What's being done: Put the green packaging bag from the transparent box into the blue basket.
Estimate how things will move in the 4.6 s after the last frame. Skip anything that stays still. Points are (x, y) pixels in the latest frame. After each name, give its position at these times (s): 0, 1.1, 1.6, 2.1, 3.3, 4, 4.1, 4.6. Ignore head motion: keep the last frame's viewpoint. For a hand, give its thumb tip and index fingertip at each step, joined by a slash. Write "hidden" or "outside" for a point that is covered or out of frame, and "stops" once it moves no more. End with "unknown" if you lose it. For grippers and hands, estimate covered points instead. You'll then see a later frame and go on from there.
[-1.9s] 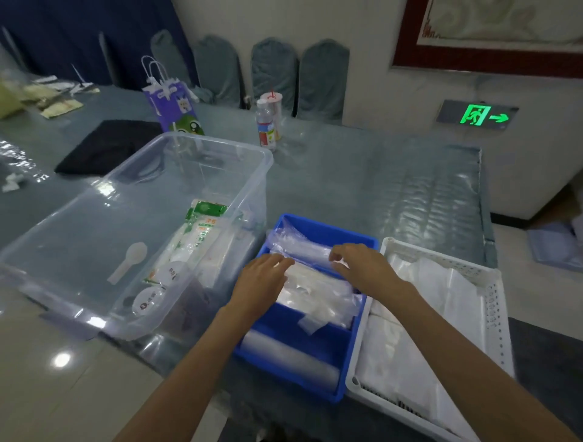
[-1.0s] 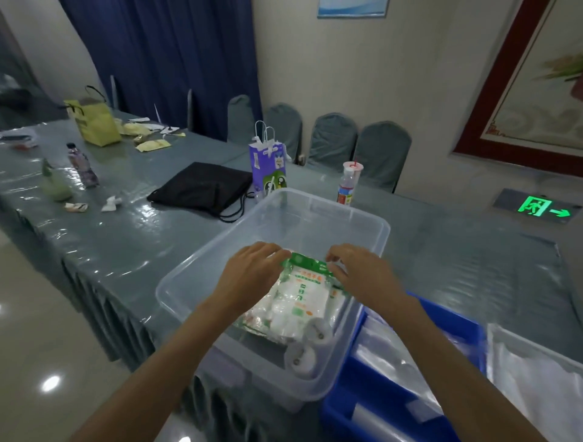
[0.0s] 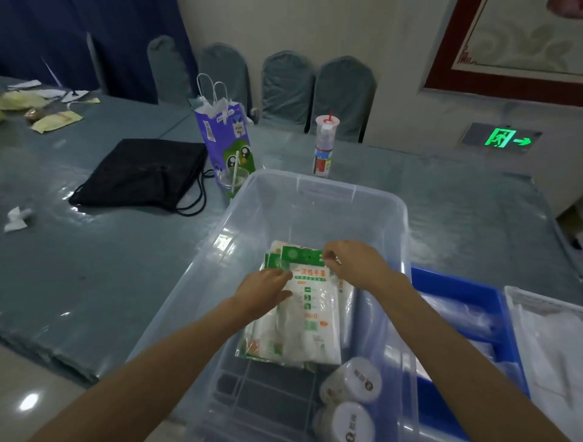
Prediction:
green and white glove pack: (308, 305) (285, 255) (263, 239) (264, 242) (309, 155) outside outside outside
green and white glove pack: (266, 328) (266, 328) (266, 328) (278, 310) (353, 218) outside outside outside
left hand: (292, 295)/(291, 278) (289, 258)/(286, 246) (257, 236)/(257, 221) (256, 240)/(258, 229) (292, 158)/(286, 147) (560, 170)/(533, 161) outside/(576, 178) (552, 248)/(539, 235)
right hand: (328, 259)/(327, 262) (322, 264)/(321, 267) (307, 285)/(312, 280) (293, 300)/(306, 301) (380, 212)/(394, 205) outside outside outside

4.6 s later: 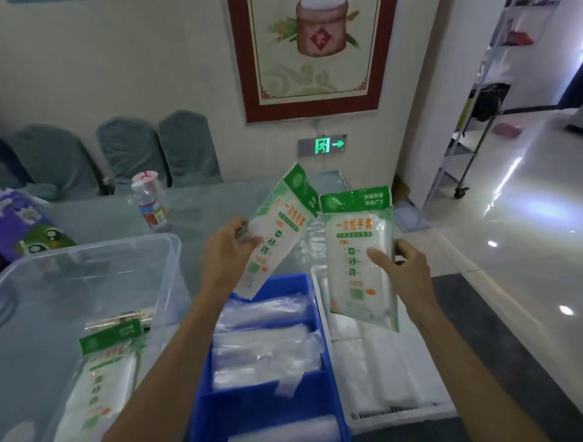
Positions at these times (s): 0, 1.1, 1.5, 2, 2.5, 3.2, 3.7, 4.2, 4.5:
green and white glove pack: (276, 232) (290, 221) (297, 229) (287, 244) (272, 253) (272, 253) (272, 253) (272, 253) (259, 259)
green and white glove pack: (361, 255) (350, 252) (348, 251) (347, 252) (318, 237) (274, 245) (265, 236) (264, 265) (263, 270)
left hand: (260, 236)/(252, 229) (245, 262)/(247, 254) (257, 267)/(258, 260) (258, 279)/(259, 271) (257, 263)/(249, 248) (266, 261)/(264, 259) (247, 240)/(246, 240) (249, 262)/(244, 262) (251, 270)/(247, 267)
right hand: (369, 249)/(375, 246) (358, 249)/(363, 248) (357, 248)/(362, 246) (354, 249)/(359, 246) (326, 234)/(332, 230) (291, 234)/(293, 236) (309, 240)/(305, 233) (279, 250)/(275, 238) (280, 265)/(276, 261)

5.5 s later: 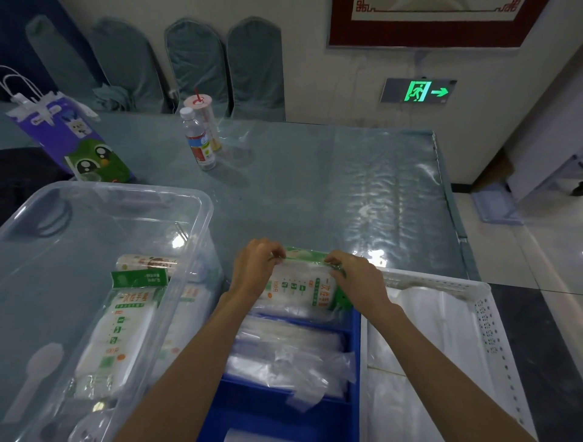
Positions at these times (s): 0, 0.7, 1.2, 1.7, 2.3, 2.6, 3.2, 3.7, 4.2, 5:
green and white glove pack: (118, 334) (118, 334) (118, 334) (118, 334) (118, 334) (118, 334) (123, 336) (92, 333) (18, 279) (123, 163)
left hand: (279, 259)/(283, 257) (255, 261)/(265, 250) (90, 302)/(95, 285) outside (68, 302)/(76, 284) (99, 326)/(98, 308) (112, 350)/(97, 321) (93, 317)/(88, 315) (3, 265)/outside (59, 169)/(65, 143)
right hand: (331, 270)/(326, 260) (337, 250)/(328, 234) (200, 259)/(190, 238) (38, 314)/(41, 291) (86, 285)/(94, 279) (107, 287)/(114, 283) (119, 294)/(121, 286) (111, 289)/(112, 284) (76, 258)/(79, 248) (279, 273)/(270, 259)

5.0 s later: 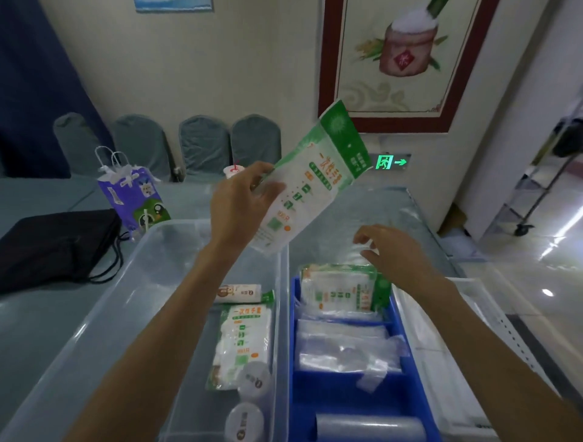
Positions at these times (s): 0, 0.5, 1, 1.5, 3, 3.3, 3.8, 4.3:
green and white glove pack: (342, 270) (342, 270) (342, 270) (347, 268) (348, 281) (348, 281) (352, 277) (345, 274)
green and white glove pack: (305, 180) (369, 209) (359, 229) (369, 224) (349, 274) (346, 272) (344, 268) (344, 268)
left hand: (281, 182)/(275, 172) (358, 206)/(352, 198) (345, 223)/(343, 219) (352, 220)/(350, 216) (340, 272)/(337, 269) (343, 267)/(342, 262) (347, 279)/(346, 271) (335, 305)/(335, 295)
right hand: (363, 250)/(356, 243) (406, 255)/(399, 250) (383, 277)/(374, 268) (381, 276)/(373, 273) (374, 277)/(365, 258) (368, 281)/(360, 256) (367, 286)/(359, 272) (365, 299)/(356, 294)

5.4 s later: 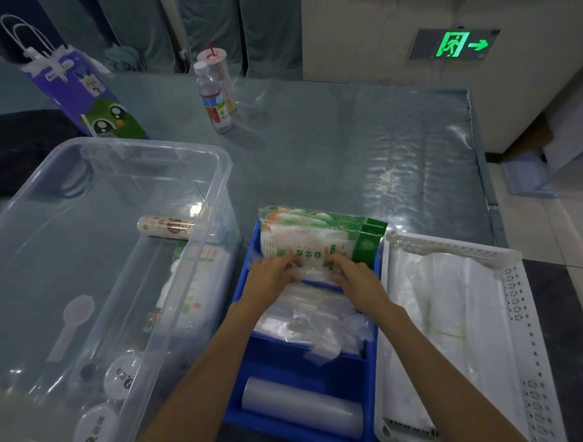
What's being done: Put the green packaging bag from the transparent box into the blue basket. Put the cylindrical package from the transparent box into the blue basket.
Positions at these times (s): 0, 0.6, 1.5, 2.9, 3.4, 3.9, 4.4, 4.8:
left hand: (300, 278)/(298, 266) (295, 261)/(298, 255) (304, 282)/(304, 277) (300, 299)/(299, 278) (286, 314)/(293, 296) (191, 365)/(196, 340) (50, 359)/(55, 335) (74, 276)/(76, 262)
right hand: (333, 276)/(326, 263) (339, 263)/(337, 261) (328, 278)/(321, 273) (351, 307)/(350, 289) (351, 315)/(348, 294) (269, 359)/(265, 320) (93, 333)/(96, 294) (127, 263)/(123, 245)

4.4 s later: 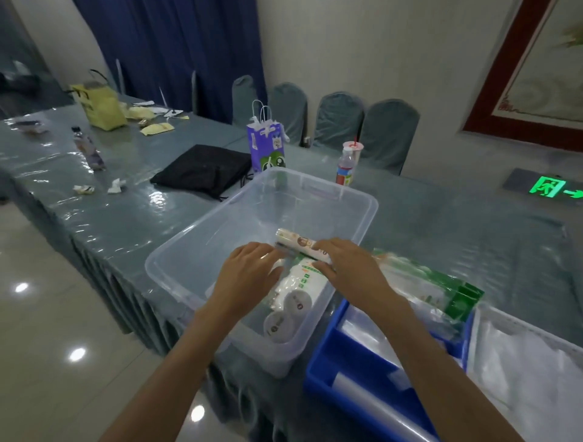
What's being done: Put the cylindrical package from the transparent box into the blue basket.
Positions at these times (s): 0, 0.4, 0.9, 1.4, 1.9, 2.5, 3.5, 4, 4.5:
white cylindrical package with brown print: (301, 244) (301, 244) (301, 244) (301, 244) (315, 252) (309, 233) (294, 232) (291, 226) (293, 224)
white cylindrical package with brown print: (297, 304) (297, 304) (297, 304) (297, 304) (297, 304) (297, 304) (283, 310) (274, 308) (278, 295)
left hand: (280, 267)/(281, 257) (282, 235)/(284, 228) (292, 223)/(296, 220) (303, 239)/(313, 232) (306, 259)/(308, 245) (304, 242)/(299, 228) (286, 246)/(290, 231) (286, 241)/(290, 225) (288, 238)/(289, 222)
right hand: (313, 260)/(313, 242) (313, 239)/(309, 230) (317, 229)/(313, 224) (319, 236)/(318, 234) (324, 240)/(321, 238) (314, 237)/(315, 240) (272, 296)/(294, 280) (270, 278)/(287, 264) (272, 285)/(290, 258)

